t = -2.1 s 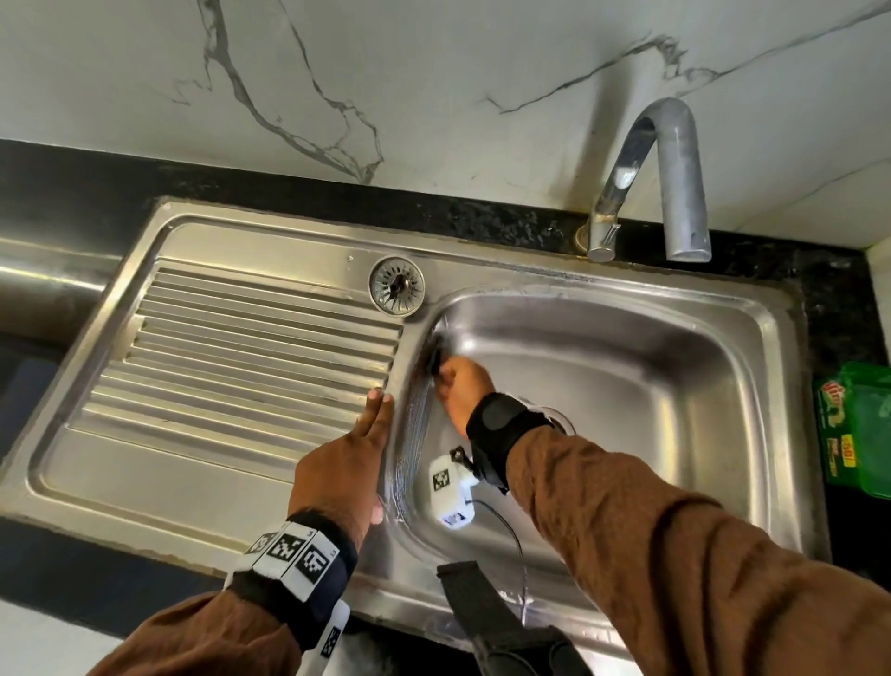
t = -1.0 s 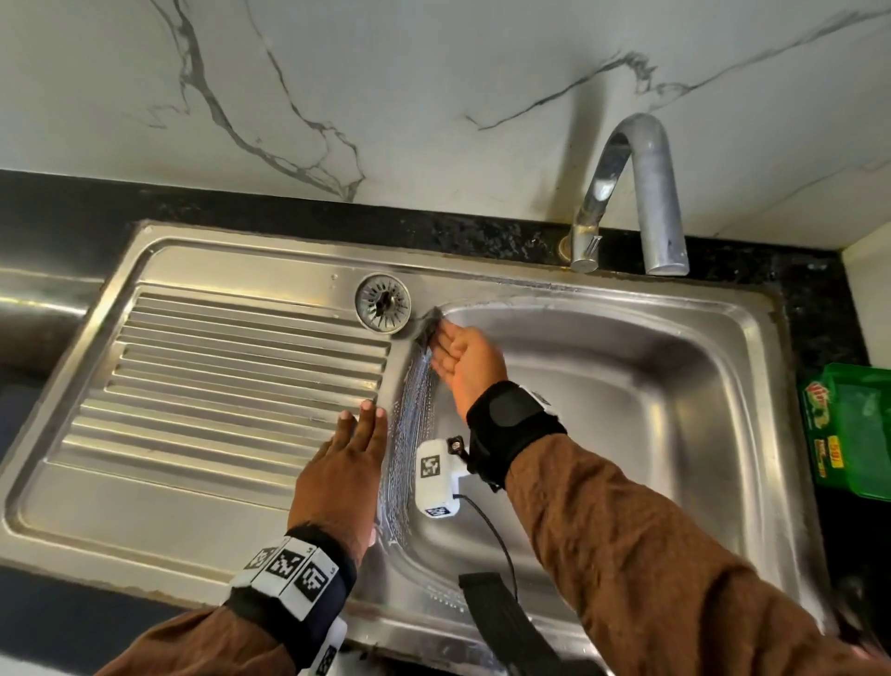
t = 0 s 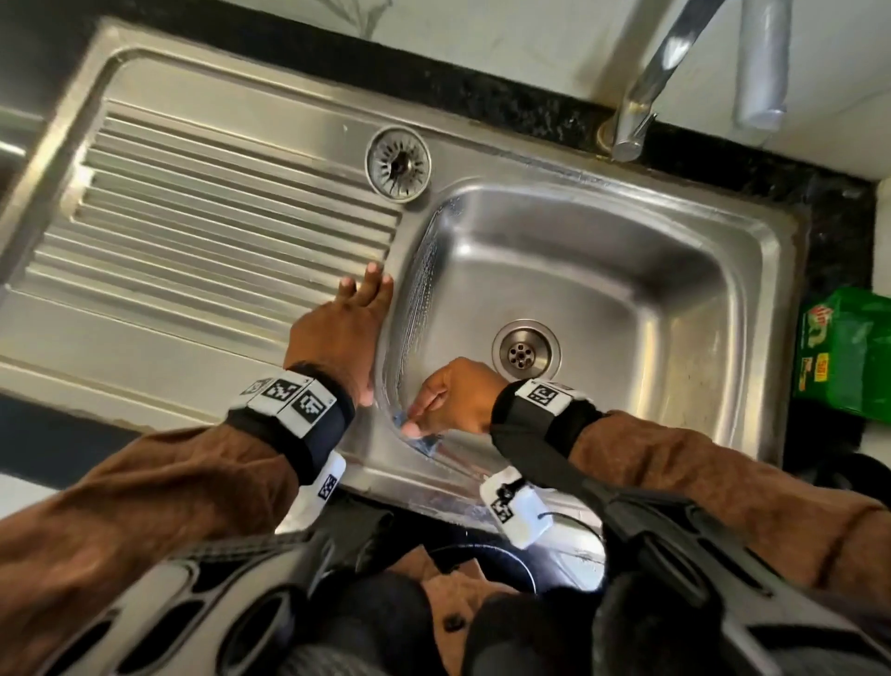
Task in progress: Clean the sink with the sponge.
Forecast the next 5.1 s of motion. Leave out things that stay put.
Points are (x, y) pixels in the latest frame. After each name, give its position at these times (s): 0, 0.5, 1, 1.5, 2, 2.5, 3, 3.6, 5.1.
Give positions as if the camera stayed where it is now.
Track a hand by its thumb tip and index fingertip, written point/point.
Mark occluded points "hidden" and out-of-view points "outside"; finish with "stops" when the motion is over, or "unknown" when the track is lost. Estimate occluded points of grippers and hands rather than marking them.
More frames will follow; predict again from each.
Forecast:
blue-grey scouring sponge: (422, 439) (510, 441) (588, 443) (668, 444) (589, 458) (492, 476) (561, 510) (574, 488) (446, 425)
left hand: (356, 384)/(389, 272) (354, 387)/(390, 272) (369, 372)/(393, 269) (372, 325)/(385, 269) (370, 338)/(384, 267) (370, 363)/(386, 269) (375, 353)/(393, 272) (548, 452)/(577, 460) (481, 424)/(454, 430)
right hand: (404, 433)/(412, 418) (476, 449)/(514, 487) (394, 400)/(412, 428) (605, 462)/(631, 459) (589, 446)/(622, 477) (484, 445)/(494, 472) (568, 491)/(565, 520) (602, 458)/(570, 480) (800, 485)/(715, 478)

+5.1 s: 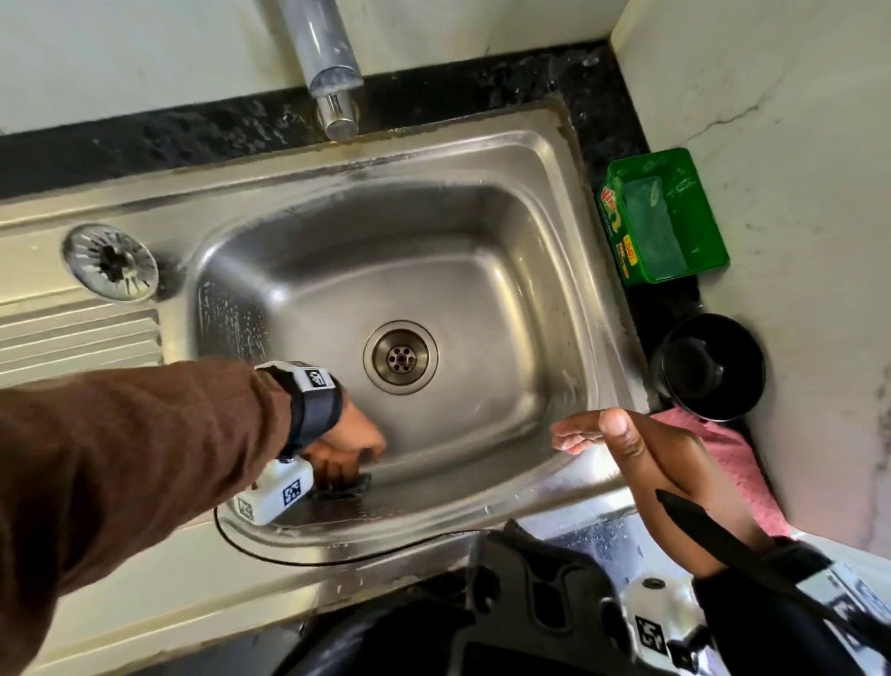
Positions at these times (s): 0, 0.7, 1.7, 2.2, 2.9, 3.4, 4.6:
blue-grey scouring sponge: (344, 484) hidden hidden hidden hidden (549, 297) (513, 440)
left hand: (381, 458)/(352, 485) (525, 404)/(521, 417) (457, 537)/(439, 443) (463, 534)/(441, 460) (539, 393)/(531, 397) (524, 240)/(570, 304) (566, 371)/(519, 430)
right hand: (619, 414)/(561, 434) (645, 425)/(592, 439) (537, 420)/(542, 371) (538, 453)/(562, 409) (568, 399)/(559, 396) (771, 423)/(691, 416) (659, 271)/(593, 308)

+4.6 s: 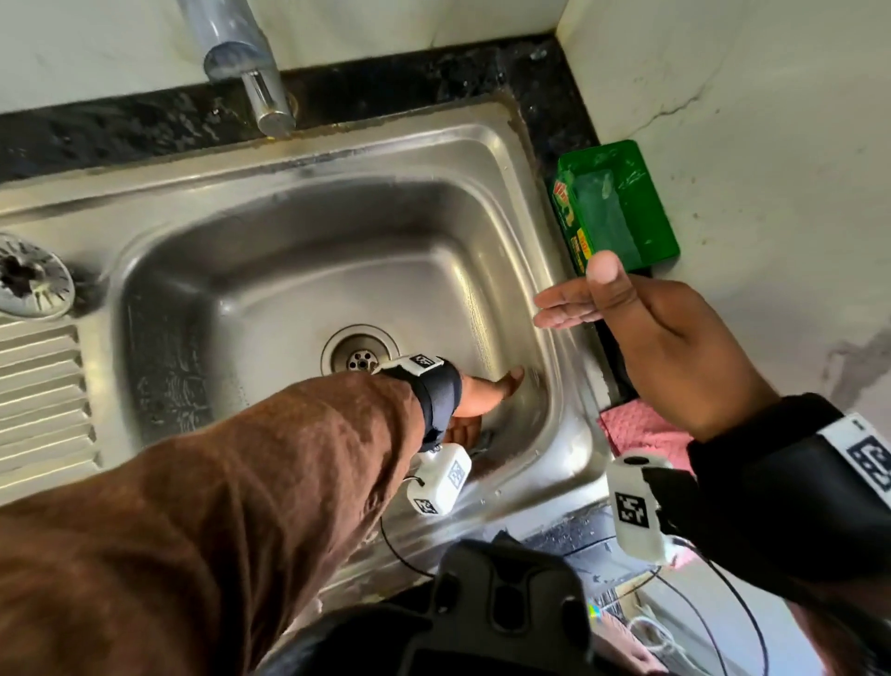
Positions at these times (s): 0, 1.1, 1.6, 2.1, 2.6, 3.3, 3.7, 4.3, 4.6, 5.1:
blue-grey scouring sponge: (477, 442) (522, 455) (363, 287) (171, 266) (250, 236) (306, 221) (311, 235) (212, 361) (325, 258) (281, 270)
left hand: (527, 369)/(484, 431) (453, 393)/(468, 436) (200, 333)/(231, 286) (61, 400)/(102, 331) (76, 396)/(101, 305) (100, 383)/(116, 305) (88, 377)/(119, 305) (90, 380)/(113, 294) (79, 391)/(104, 291) (86, 392)/(102, 292)
right hand: (606, 264)/(544, 305) (552, 455)/(518, 449) (380, 291)/(368, 279) (169, 274)/(173, 257) (237, 235)/(241, 232) (310, 219)/(311, 216) (290, 237)/(292, 232) (218, 358)/(213, 361) (328, 275)/(323, 264) (302, 312)/(274, 272)

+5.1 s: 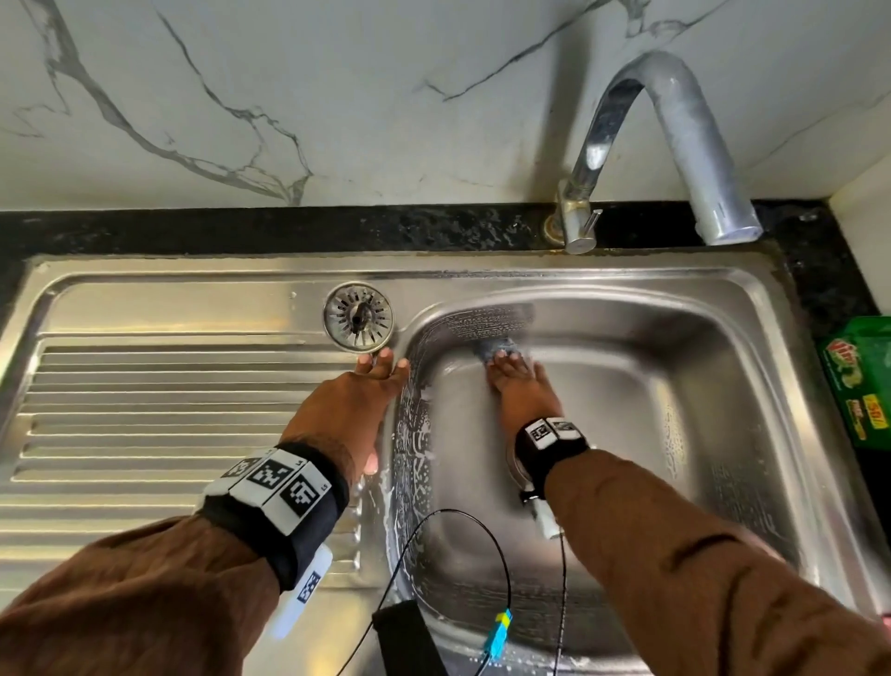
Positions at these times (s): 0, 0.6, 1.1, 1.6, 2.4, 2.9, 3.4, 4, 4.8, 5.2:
blue-grey scouring sponge: (496, 350) (491, 352) (434, 544) (439, 551) (451, 426) (440, 516) (434, 520) (468, 442) (501, 351) (455, 372)
left hand: (371, 420)/(410, 344) (374, 415)/(409, 350) (378, 415)/(408, 358) (384, 413)/(408, 361) (376, 414)/(406, 360) (368, 416)/(405, 358) (373, 414)/(407, 357) (370, 426)/(405, 357) (375, 407)/(409, 346) (372, 402)/(407, 342)
right hand: (504, 391)/(488, 349) (497, 412)/(471, 367) (487, 529)/(453, 536) (494, 554)/(459, 553) (487, 467)/(461, 425) (496, 531)/(452, 524) (493, 519)/(451, 504) (520, 480)/(476, 453) (492, 394)/(500, 351) (480, 420)/(471, 371)

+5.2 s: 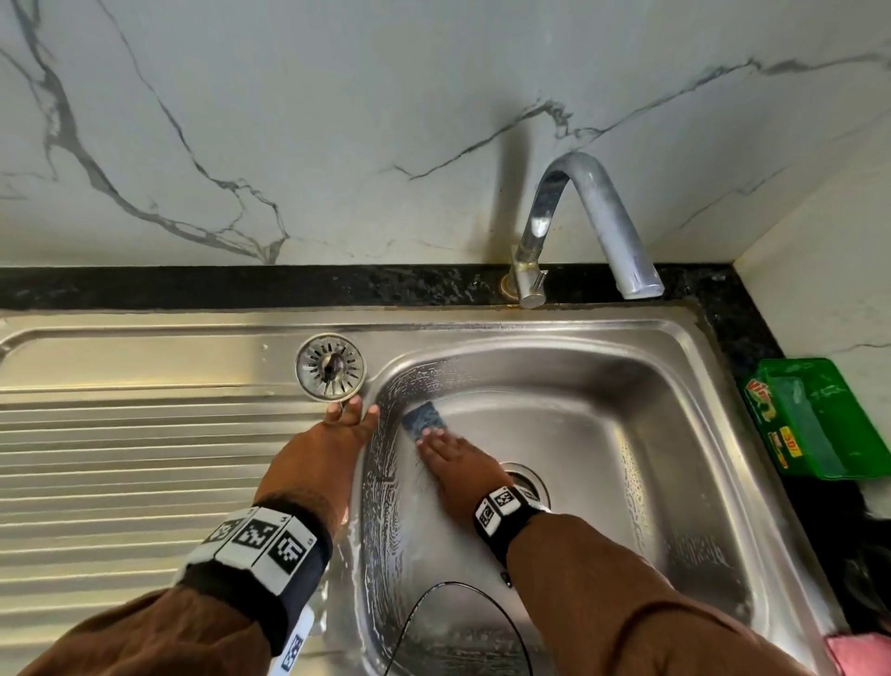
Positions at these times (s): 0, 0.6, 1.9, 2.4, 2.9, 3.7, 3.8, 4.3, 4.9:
blue-grey scouring sponge: (423, 421) (437, 423) (417, 360) (432, 348) (604, 347) (581, 459) (577, 462) (529, 389) (620, 468)
left hand: (341, 451)/(377, 390) (341, 446)/(383, 390) (360, 441)/(380, 394) (351, 448)/(385, 389) (357, 464)/(385, 401) (589, 467)/(585, 479) (581, 461)/(580, 476) (532, 388)/(524, 398) (624, 370)/(611, 370)
right hand: (448, 468)/(439, 420) (450, 433)/(447, 411) (416, 389)/(412, 376) (459, 386)/(441, 366) (632, 386)/(605, 364) (613, 500)/(603, 475) (621, 513)/(614, 485) (744, 552)/(735, 530) (837, 572)/(846, 555)

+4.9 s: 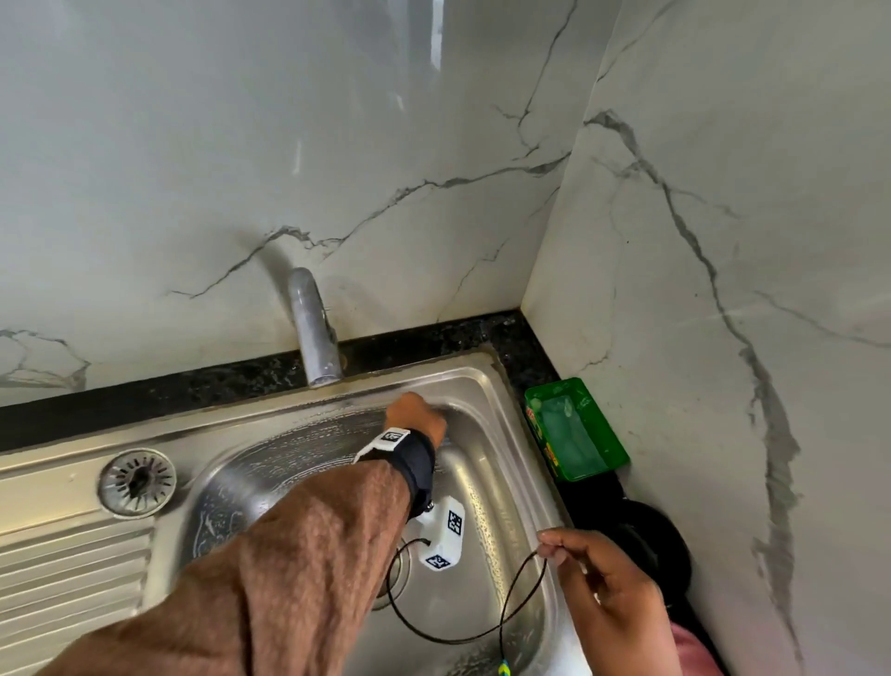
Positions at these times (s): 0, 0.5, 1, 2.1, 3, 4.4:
blue-grey scouring sponge: (436, 510) (511, 558) (498, 563) (363, 586) (443, 450) (433, 439)
left hand: (432, 419)/(427, 421) (499, 538)/(507, 542) (489, 552)/(475, 562) (340, 599)/(337, 594) (325, 534)/(333, 523) (277, 524)/(292, 514)
right hand: (559, 562)/(542, 548) (583, 551)/(564, 536) (548, 559)/(522, 496) (360, 594)/(364, 579) (442, 459)/(451, 453) (422, 451)/(427, 445)

